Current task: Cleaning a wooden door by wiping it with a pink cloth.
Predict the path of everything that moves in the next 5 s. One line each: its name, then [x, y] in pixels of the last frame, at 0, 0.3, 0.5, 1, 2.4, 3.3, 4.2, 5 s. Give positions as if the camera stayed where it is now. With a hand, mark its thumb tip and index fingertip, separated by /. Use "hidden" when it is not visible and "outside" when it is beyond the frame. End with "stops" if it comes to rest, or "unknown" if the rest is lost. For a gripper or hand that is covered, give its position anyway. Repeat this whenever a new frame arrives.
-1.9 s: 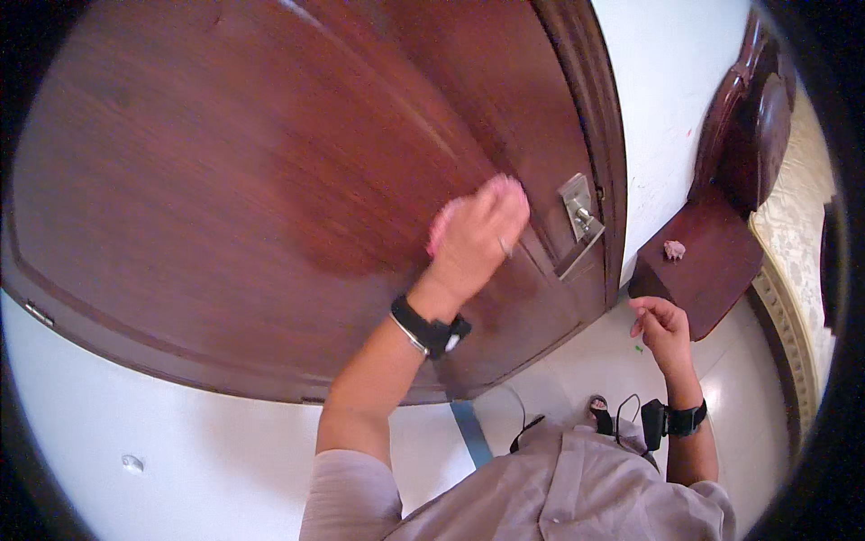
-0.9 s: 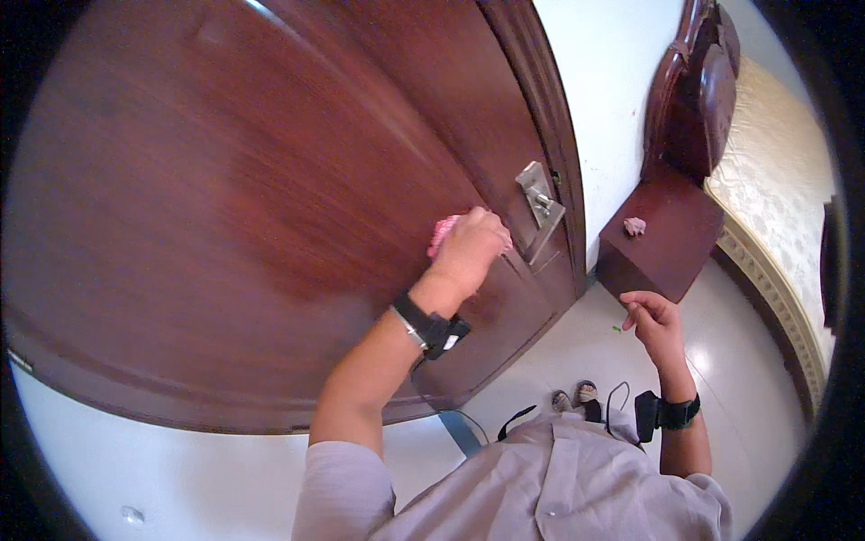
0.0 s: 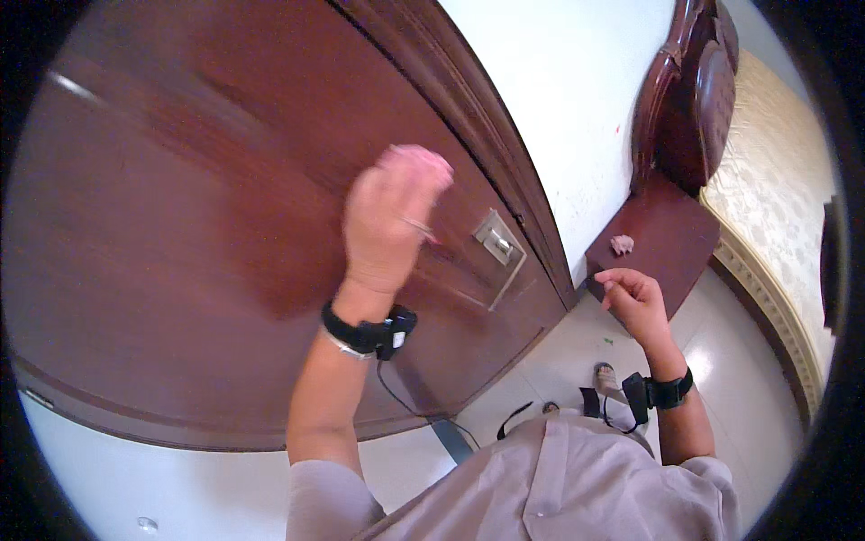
pink cleaning cloth: [414, 170] [374, 92] [471, 185] [511, 223] [405, 103] outside outside [523, 182]
left hand: [430, 191]/[446, 172] [390, 118]/[400, 79] [484, 205]/[495, 183] [495, 190]/[495, 168] [365, 246]/[368, 226] [363, 248]/[362, 222] [360, 248]/[360, 226] [349, 249]/[350, 229]
right hand: [607, 285]/[596, 280] [589, 288]/[576, 286] [600, 278]/[589, 275] [579, 241]/[567, 233] [442, 145]/[402, 116] outside unknown

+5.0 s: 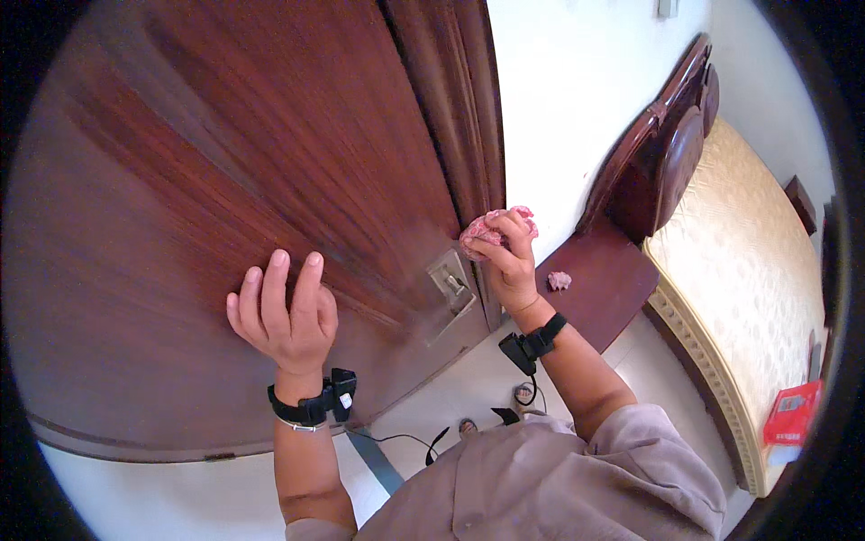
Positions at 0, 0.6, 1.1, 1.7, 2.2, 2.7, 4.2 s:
pink cleaning cloth: [493, 231] [497, 199] [496, 227] [472, 278] [471, 281] [485, 312] [486, 268]
left hand: [308, 281]/[314, 262] [306, 279]/[309, 258] [298, 282]/[312, 256] [294, 277]/[308, 252] [293, 277]/[302, 253] [292, 281]/[299, 258] [274, 291]/[284, 272]
right hand: [477, 249]/[474, 243] [499, 209]/[504, 171] [502, 251]/[507, 222] [474, 282]/[472, 259] [465, 268]/[475, 247] [482, 304]/[490, 298] [485, 272]/[491, 255]

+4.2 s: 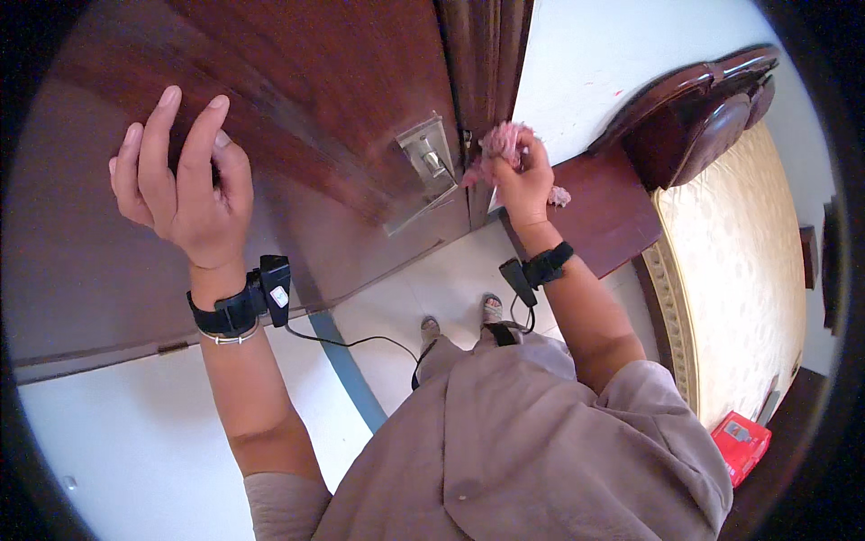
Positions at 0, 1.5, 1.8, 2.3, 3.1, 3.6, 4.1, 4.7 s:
pink cleaning cloth: [500, 149] [416, 294] [499, 206] [403, 289] [379, 160] [404, 204] [378, 231] [421, 158]
left hand: [203, 139]/[218, 108] [354, 342]/[356, 328] [361, 351]/[365, 339] [364, 337]/[357, 313] [373, 198]/[396, 165] [409, 234]/[409, 210] [383, 257]/[367, 229] [426, 202]/[428, 163]
right hand: [498, 154]/[509, 135] [434, 270]/[425, 252] [509, 196]/[500, 174] [404, 275]/[393, 256] [490, 254]/[472, 239] [508, 239]/[494, 228] [516, 227]/[506, 219] [528, 227]/[519, 221]

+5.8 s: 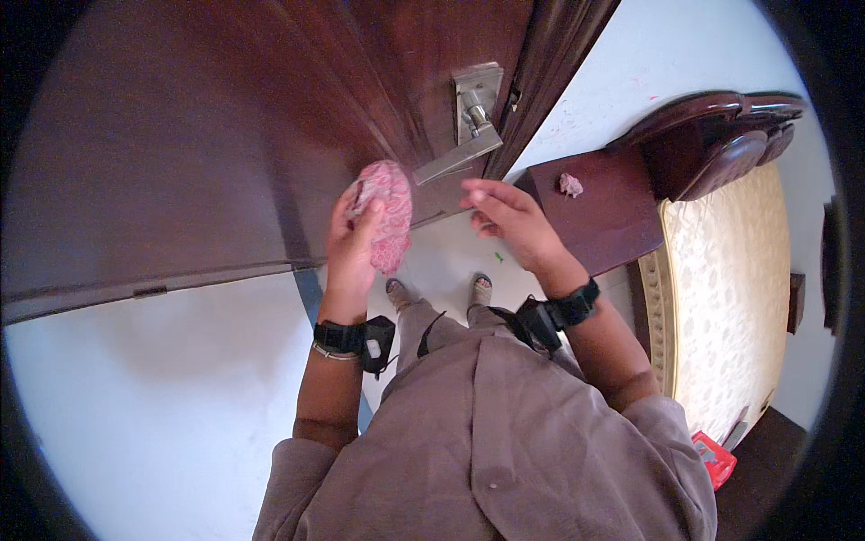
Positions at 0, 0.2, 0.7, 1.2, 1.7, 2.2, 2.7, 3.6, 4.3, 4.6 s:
pink cleaning cloth: [384, 211] [405, 201] [419, 185] [396, 158] [448, 141] [392, 182] [462, 195] [461, 205] [499, 143] [481, 182]
left hand: [374, 201]/[370, 180] [401, 189]/[393, 173] [417, 189]/[402, 172] [405, 172]/[386, 144] [448, 160]/[442, 131] [388, 183]/[384, 167] [445, 181]/[460, 169] [444, 186]/[457, 182] [442, 161]/[439, 150] [429, 147]/[434, 163]
right hand: [479, 193]/[469, 192] [423, 174]/[422, 184] [427, 169]/[428, 164] [429, 169]/[425, 164] [430, 173]/[426, 180] [422, 171]/[418, 179] [471, 196]/[466, 194] [502, 206]/[495, 206] [493, 152]/[502, 138] [485, 176]/[492, 173]

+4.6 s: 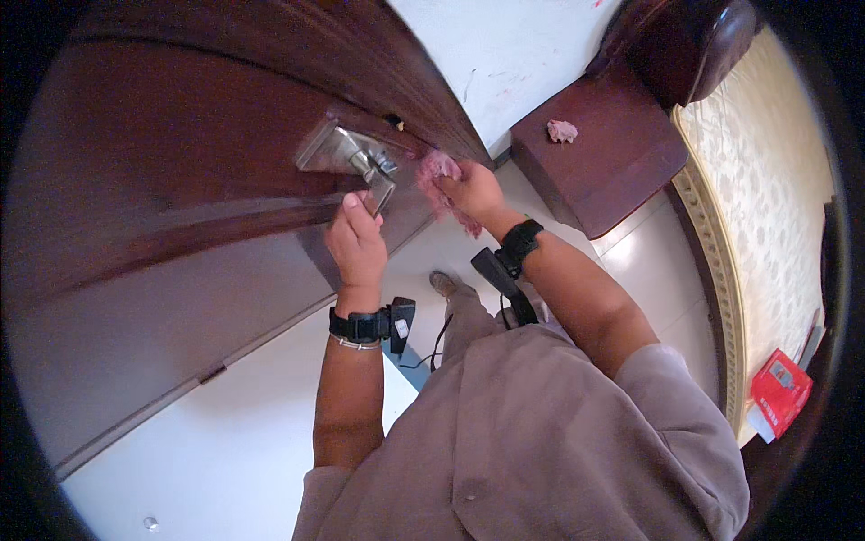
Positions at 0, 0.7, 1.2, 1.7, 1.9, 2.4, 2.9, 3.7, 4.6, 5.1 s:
pink cleaning cloth: [441, 183] [444, 158] [463, 146] [462, 109] [438, 65] [684, 84] [509, 170] [385, 226] [369, 275] [365, 295]
left hand: [350, 195]/[371, 199] [347, 193]/[374, 197] [339, 194]/[373, 207] [352, 196]/[377, 203] [354, 193]/[379, 197] [473, 216]/[469, 201] [388, 271]/[367, 245] [232, 370]/[210, 367] [205, 370]/[185, 362] [203, 374]/[182, 368]
right hand: [441, 177]/[451, 167] [443, 154]/[449, 145] [470, 144]/[470, 131] [469, 127]/[468, 86] [454, 85]/[451, 32] [688, 124]/[726, 65] [525, 188]/[525, 153] [411, 250]/[405, 224] [371, 297]/[363, 284] [372, 299]/[360, 291]

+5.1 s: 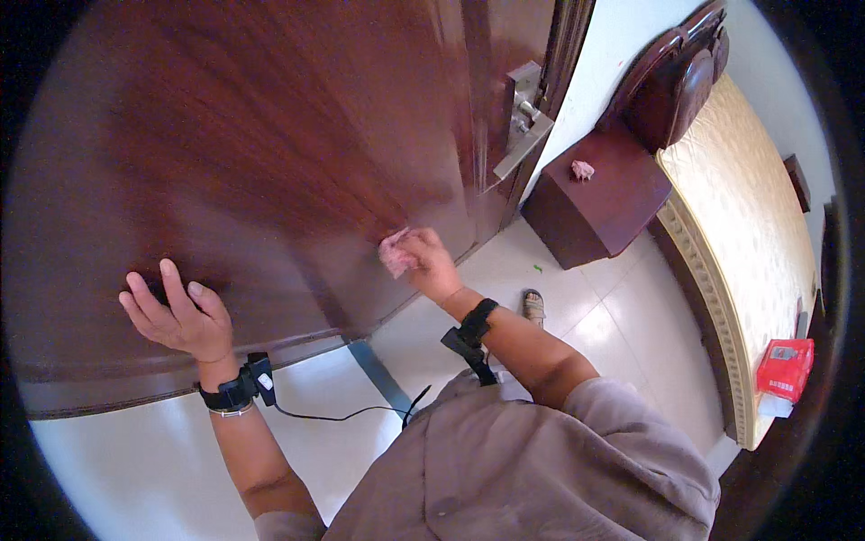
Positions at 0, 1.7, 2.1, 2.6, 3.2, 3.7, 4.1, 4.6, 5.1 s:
pink cleaning cloth: [397, 253] [500, 208] [489, 178] [488, 173] [477, 176] [412, 208] [422, 213] [377, 249] [373, 272]
left hand: [191, 281]/[168, 256] [283, 192]/[257, 158] [282, 204]/[260, 172] [295, 193]/[272, 157] [368, 280]/[359, 265] [393, 284]/[384, 274] [387, 282]/[380, 274] [386, 292]/[375, 284] [372, 296]/[355, 293]
right hand: [403, 260]/[393, 245] [501, 207]/[503, 199] [491, 185]/[492, 171] [484, 198]/[485, 178] [471, 198]/[473, 169] [423, 220]/[411, 226] [432, 214]/[411, 219] [395, 253]/[377, 260] [377, 267]/[363, 271]

